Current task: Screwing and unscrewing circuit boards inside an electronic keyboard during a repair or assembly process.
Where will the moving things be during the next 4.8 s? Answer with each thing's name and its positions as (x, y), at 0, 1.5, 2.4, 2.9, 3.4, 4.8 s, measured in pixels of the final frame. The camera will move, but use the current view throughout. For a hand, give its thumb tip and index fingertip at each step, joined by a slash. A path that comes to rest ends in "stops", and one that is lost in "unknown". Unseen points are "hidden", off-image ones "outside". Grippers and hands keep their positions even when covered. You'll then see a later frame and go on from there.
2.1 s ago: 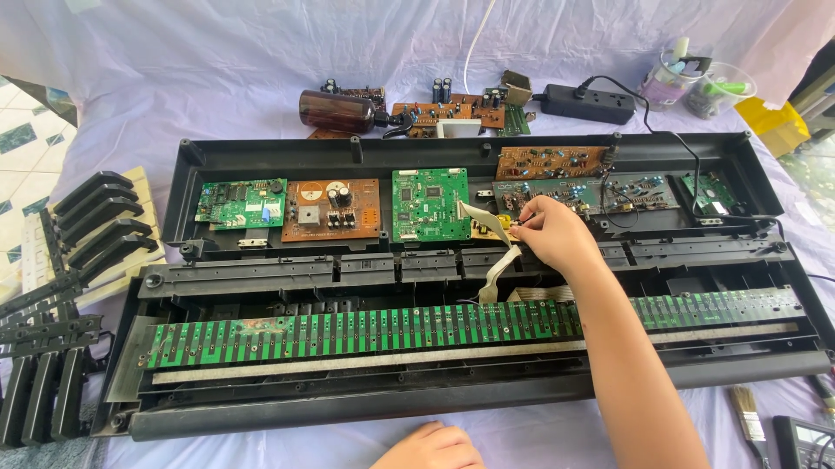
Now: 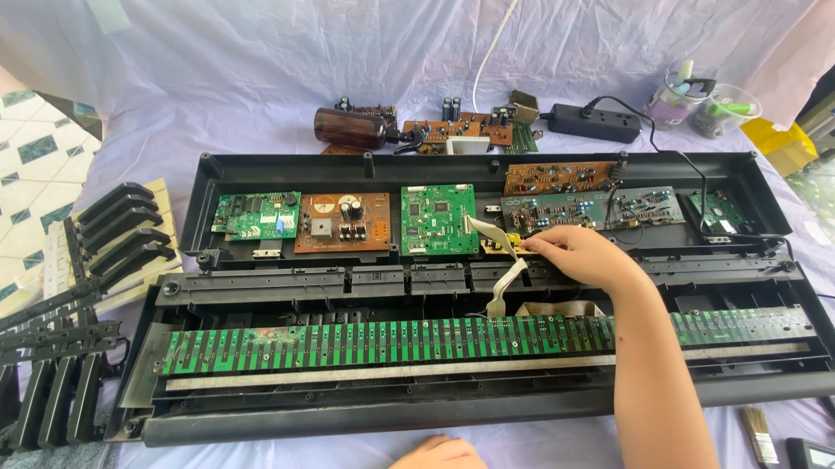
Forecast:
right hand: (533, 241)/(522, 249) (552, 222)/(547, 227) (592, 364)/(588, 343) (628, 371)/(624, 356) outside outside

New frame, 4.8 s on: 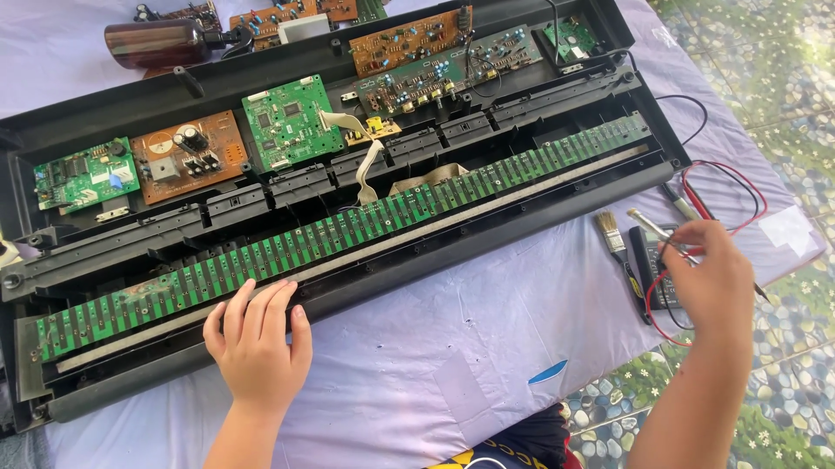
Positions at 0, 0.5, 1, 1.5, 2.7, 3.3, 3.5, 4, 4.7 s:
clear-handled tester screwdriver: (663, 234) (624, 252) (516, 290) (521, 285) (717, 91) (711, 91) (708, 90) (712, 79) (701, 80)
right hand: (666, 250)/(676, 240) (612, 256)/(620, 235) (531, 292)/(508, 280) (570, 281)/(555, 257) (702, 92)/(709, 82) (701, 89)/(709, 81) (695, 85)/(704, 89) (686, 92)/(795, 26) (722, 58)/(723, 37)

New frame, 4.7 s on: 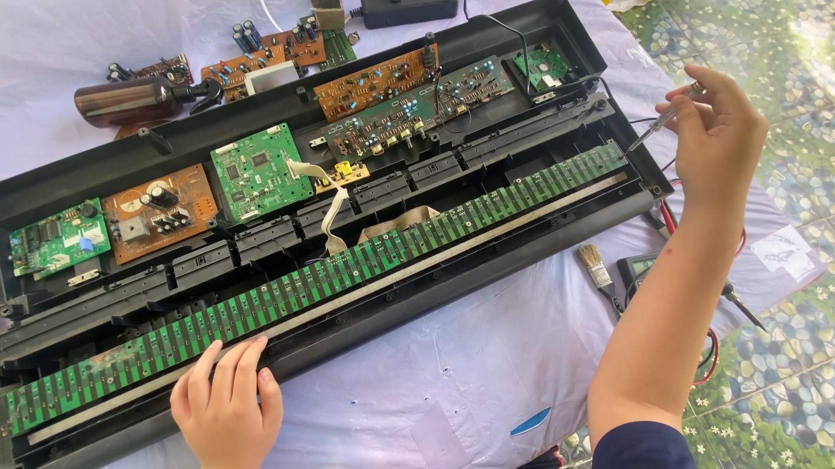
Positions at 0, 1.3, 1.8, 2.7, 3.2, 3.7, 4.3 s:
clear-handled tester screwdriver: (663, 120) (639, 133) (669, 132) (649, 131) (661, 137) (655, 138) (645, 135)
right hand: (683, 97)/(681, 77) (686, 70)/(672, 103) (738, 88)/(719, 108) (684, 84)/(698, 108) (746, 82)/(708, 105) (707, 94)/(715, 119) (675, 87)/(687, 112)

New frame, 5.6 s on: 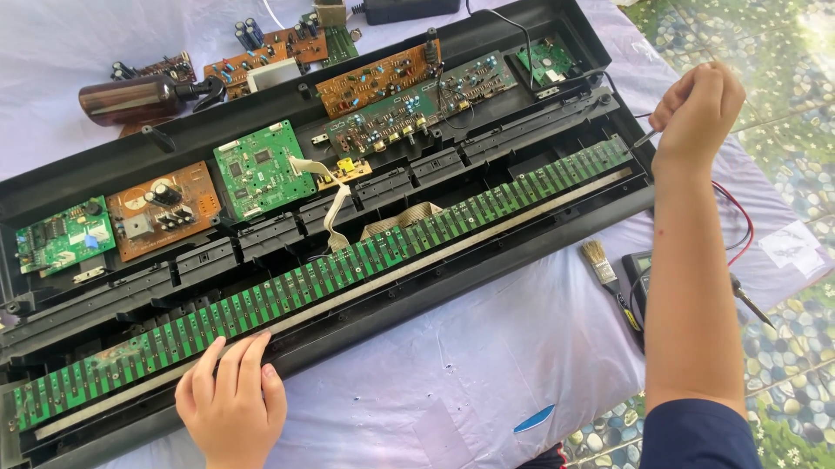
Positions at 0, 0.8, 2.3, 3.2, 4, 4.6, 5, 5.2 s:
left hand: (259, 365)/(264, 334) (259, 364)/(263, 335) (257, 366)/(262, 336) (253, 371)/(257, 341) (253, 375)/(256, 345) stops
right hand: (699, 82)/(695, 99) (724, 59)/(698, 103) (689, 71)/(704, 96) (736, 53)/(708, 73) (709, 58)/(705, 97) (675, 86)/(701, 105) (687, 101)/(700, 128) (682, 109)/(699, 124)

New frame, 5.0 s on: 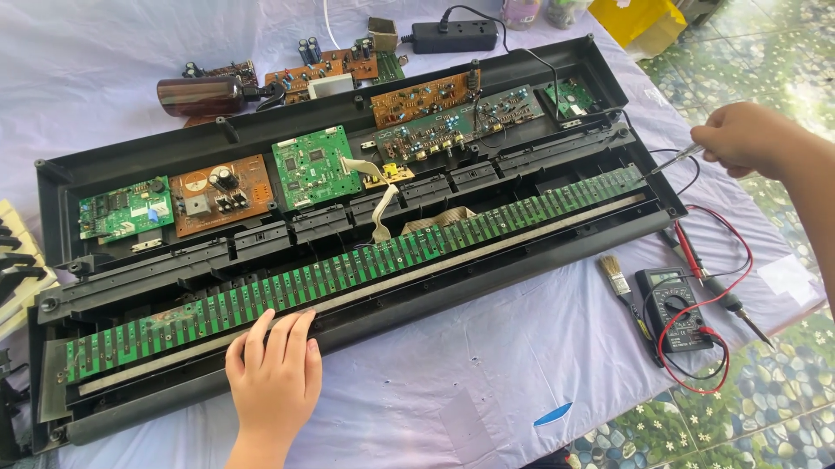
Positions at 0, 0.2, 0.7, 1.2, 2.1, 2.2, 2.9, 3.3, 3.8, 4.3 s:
clear-handled tester screwdriver: (684, 155) (680, 152) (685, 159) (676, 157) (674, 165) (685, 164) (646, 178) (649, 182) (655, 181) (648, 161)
right hand: (698, 131)/(709, 155) (694, 137)/(708, 150) (707, 153)/(686, 141) (701, 148)/(669, 153) (729, 160)/(686, 158) (715, 164)/(699, 163) (672, 198)/(640, 190) (671, 199)/(659, 204) (668, 195)/(646, 183) (676, 186)/(635, 179)

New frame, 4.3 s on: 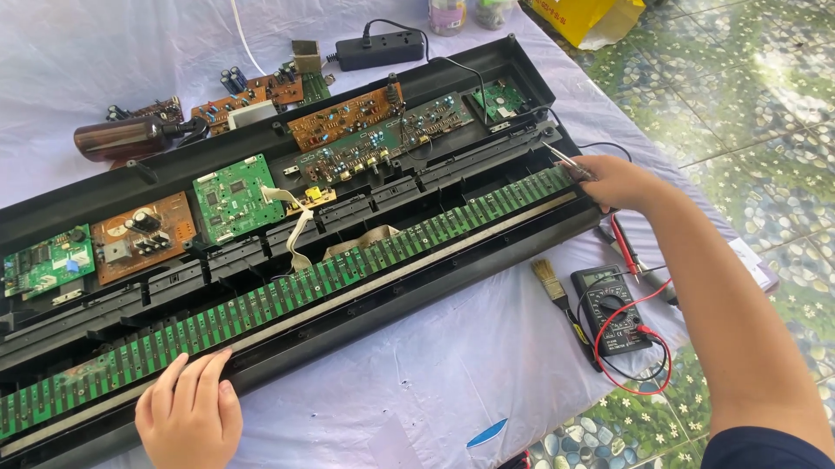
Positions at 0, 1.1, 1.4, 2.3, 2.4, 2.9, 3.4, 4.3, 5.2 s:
clear-handled tester screwdriver: (570, 163) (572, 183) (568, 182) (601, 197) (602, 195) (615, 200) (409, 422) (448, 351) (490, 164)
left hand: (216, 380)/(224, 353) (216, 377)/(225, 352) (217, 378)/(225, 352) (216, 380)/(223, 353) (217, 379)/(223, 352) (216, 381)/(221, 354) (209, 387)/(215, 358) (213, 399)/(211, 363) (216, 390)/(218, 355)
right hand: (598, 187)/(562, 181) (608, 197)/(602, 205) (613, 194)/(605, 202) (603, 201)/(618, 213) (613, 205)/(621, 215) (626, 217)/(616, 213) (425, 415)/(394, 410) (453, 359)/(438, 368) (475, 159)/(480, 167)

